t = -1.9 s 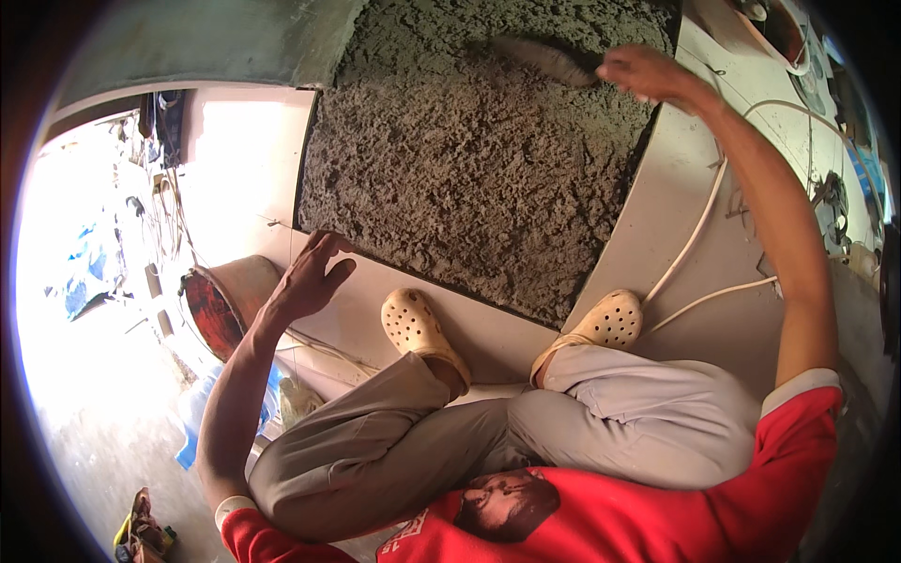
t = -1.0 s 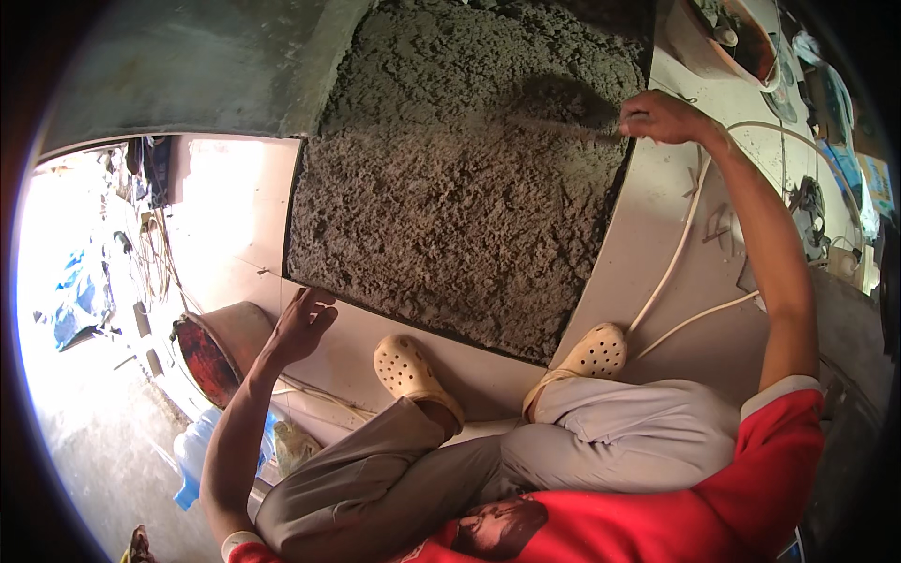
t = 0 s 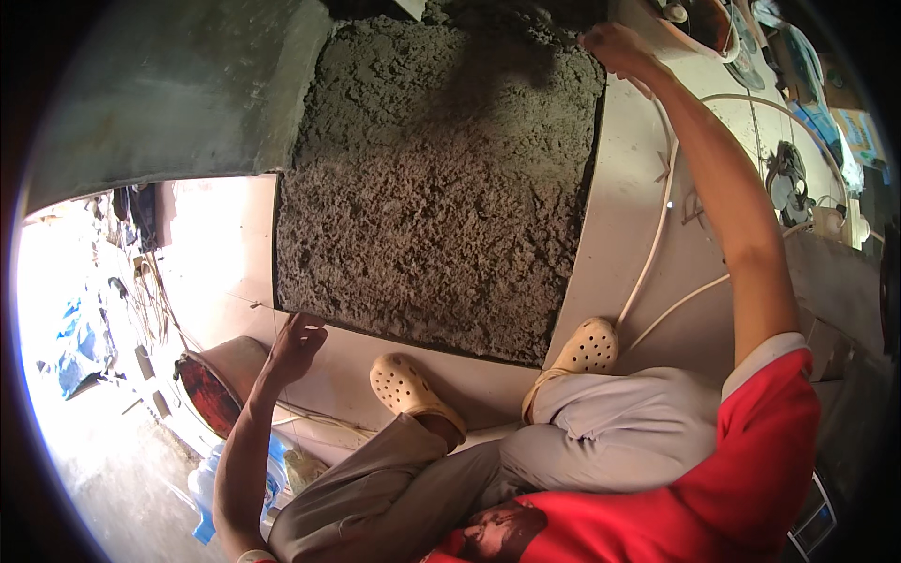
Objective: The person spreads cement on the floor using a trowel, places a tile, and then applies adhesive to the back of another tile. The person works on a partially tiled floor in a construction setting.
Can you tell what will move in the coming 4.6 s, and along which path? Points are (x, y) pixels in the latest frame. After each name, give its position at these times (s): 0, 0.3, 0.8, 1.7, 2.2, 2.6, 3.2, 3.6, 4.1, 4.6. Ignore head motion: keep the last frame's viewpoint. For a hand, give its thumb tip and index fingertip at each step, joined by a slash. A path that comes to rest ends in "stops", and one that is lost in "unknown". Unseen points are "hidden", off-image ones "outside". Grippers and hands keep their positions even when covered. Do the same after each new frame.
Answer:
pointed trowel with light wooden handle: (552, 31) (615, 81) (603, 94) (543, 54) (590, 148) (595, 159) (599, 164) (585, 148) (578, 123) (579, 33)
left hand: (322, 331)/(319, 323) (321, 333)/(318, 327) (319, 325)/(319, 321) (316, 328)/(315, 323) (316, 327)/(314, 321) (316, 335)/(315, 329) (314, 331)/(313, 325) (310, 327)/(309, 322) (304, 340)/(304, 333) (308, 349)/(307, 342)
right hand: (576, 40)/(588, 46) (629, 95)/(632, 114) (613, 114)/(621, 133) (562, 68)/(556, 87) (599, 174)/(578, 188) (607, 183)/(594, 203) (618, 186)/(607, 209) (598, 165)/(588, 188) (609, 161)/(618, 152) (604, 63)/(612, 58)

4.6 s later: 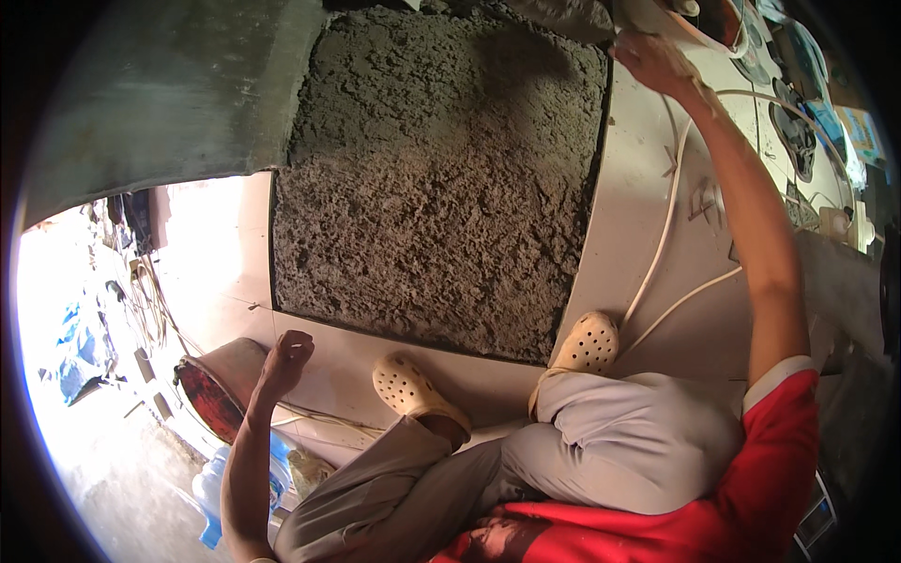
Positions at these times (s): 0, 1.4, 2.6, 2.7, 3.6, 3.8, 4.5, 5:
pointed trowel with light wooden handle: (584, 24) (464, 31) (560, 2) (570, 14) (551, 208) (562, 166) (569, 274) (599, 176)
left hand: (308, 351)/(307, 344) (322, 332)/(320, 330) (317, 320)/(317, 320) (317, 320)/(317, 319) (317, 296)/(318, 292) (314, 303)/(315, 297) stops
right hand: (610, 55)/(618, 50) (507, 44)/(515, 44) (547, 8)/outside (556, 44)/(572, 27) (592, 236)/(601, 219) (597, 205)/(604, 187) (615, 256)/(616, 242) (656, 156)/(660, 144)

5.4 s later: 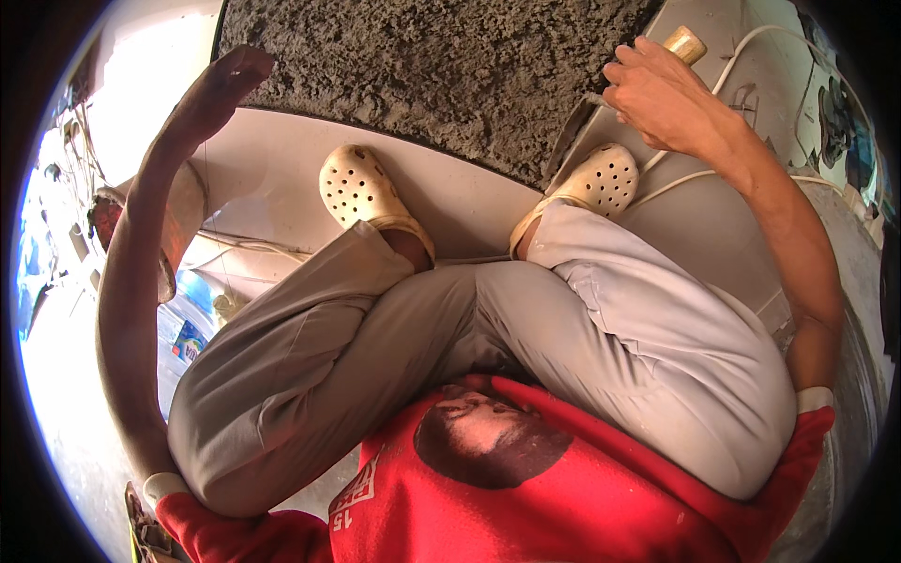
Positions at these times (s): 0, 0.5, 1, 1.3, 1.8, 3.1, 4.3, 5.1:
pointed trowel with light wooden handle: (577, 120) (611, 59) outside outside (688, 72) hidden hidden hidden
left hand: (262, 69)/(265, 66) (270, 75)/(276, 70) (249, 81)/(251, 87) (252, 69)/(254, 69) (270, 67)/(268, 66) unknown
right hand: (629, 114)/(627, 103) (674, 64)/(677, 49) (569, 12)/outside (600, 56)/(614, 43) (669, 99)/(676, 107) (589, 451)/(586, 445) unknown

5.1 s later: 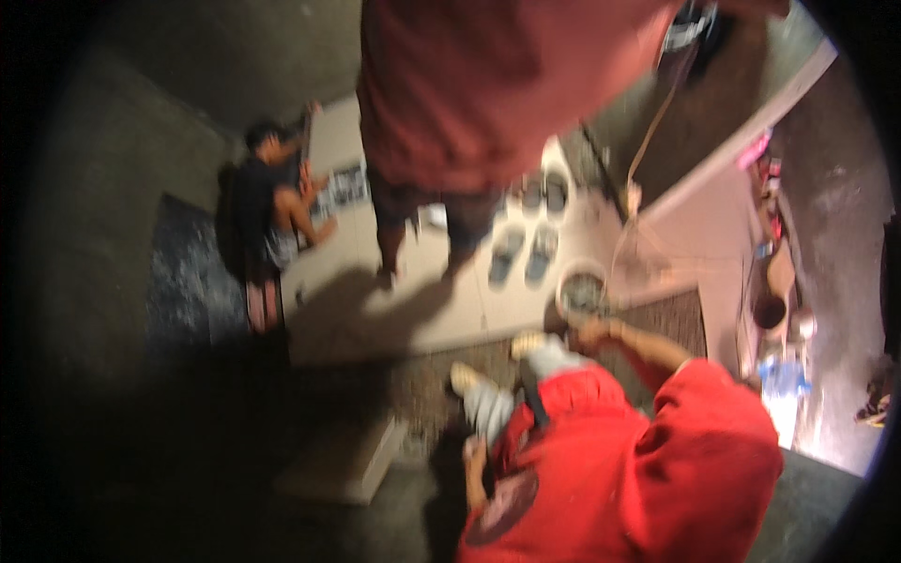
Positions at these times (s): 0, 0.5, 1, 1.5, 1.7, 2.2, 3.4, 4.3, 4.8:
flat rectangular plastering trowel: (590, 295) (590, 295) (590, 295) (590, 295) (590, 295) (590, 295) hidden (584, 260) (580, 261)
left hand: (486, 424)/(483, 427) (426, 433)/(417, 436) (478, 341)/(472, 336) (581, 328)/(592, 324) (568, 310)/(582, 306) (585, 282)/(588, 279) (601, 306)/(602, 300) (577, 261)/(581, 254) (574, 260)/(575, 257)
right hand: (572, 347)/(569, 349) (552, 394)/(551, 400) (554, 420)/(550, 422) (527, 404)/(524, 404) (532, 374)/(529, 374) (612, 333)/(621, 330) (615, 277)/(618, 276) (609, 308)/(614, 309) (602, 325)/(605, 324)

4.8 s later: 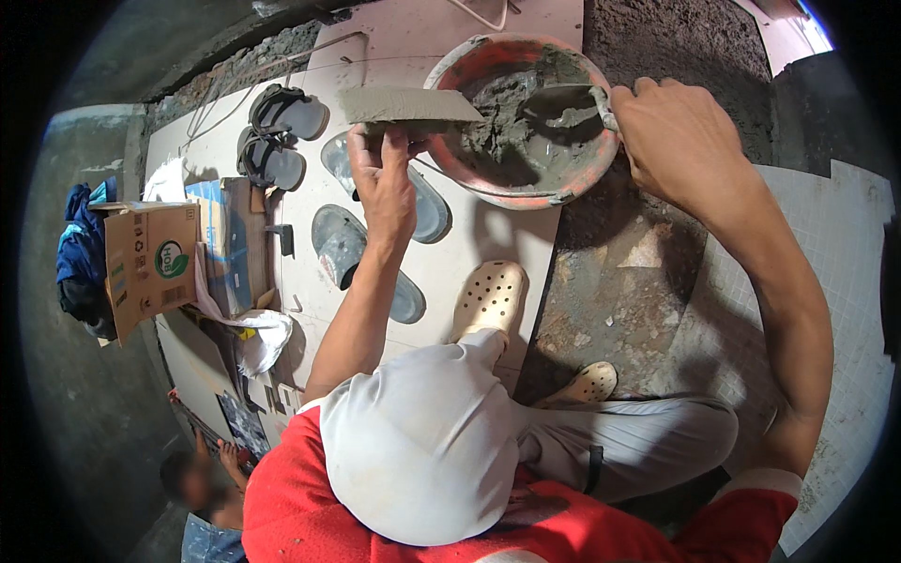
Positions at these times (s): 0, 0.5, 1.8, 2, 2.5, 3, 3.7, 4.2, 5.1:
mortar-stained scooping trowel: (574, 106) (567, 133) (551, 142) (594, 125) (645, 84) (621, 66) (575, 27) (576, 96) (560, 99)
flat rectangular plastering trowel: (408, 108) (402, 115) (341, 121) (379, 98) (519, 91) (495, 69) (472, 31) (454, 9) (466, 127)
left hand: (392, 125)/(390, 118) (396, 137)/(374, 117) (334, 138)/(316, 120) (367, 125)/(336, 97) (510, 126)/(492, 77) (499, 101)/(473, 56) (519, 70)/(448, 31) (477, 58)/(419, 12) (432, 124)/(452, 92)
right hand: (636, 128)/(635, 120) (600, 167)/(609, 163) (618, 170)/(605, 188) (671, 175)/(649, 184) (711, 217)/(717, 163) (698, 201)/(708, 152) (553, 144)/(589, 98) (561, 180)/(574, 154) (595, 181)/(598, 147)

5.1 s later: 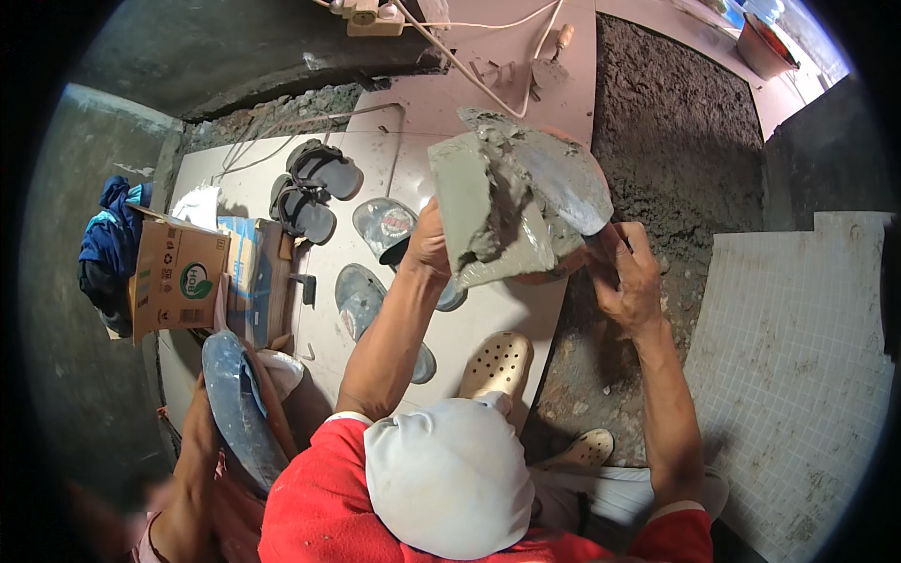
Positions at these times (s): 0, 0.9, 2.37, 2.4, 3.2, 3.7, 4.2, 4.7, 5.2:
mortar-stained scooping trowel: (570, 190) (575, 251) (564, 260) stops
flat rectangular plastering trowel: (490, 208) (458, 201) (670, 387) (672, 389) (781, 379) (830, 377) (766, 323) (701, 281) (756, 281)
left hand: (462, 204)/(481, 177) (459, 179)/(481, 160) (675, 374)/(674, 362) (678, 376)/(676, 363) (795, 358)/(781, 362) (848, 355)/(838, 361) unknown
right hand: (598, 260)/(601, 230) (598, 272)/(575, 284) (652, 551)/(678, 528) (651, 553)/(676, 529) (644, 550)/(671, 530) (644, 547)/(667, 527) (650, 542)/(674, 523) (670, 527)/(681, 510) (660, 534)/(677, 514)

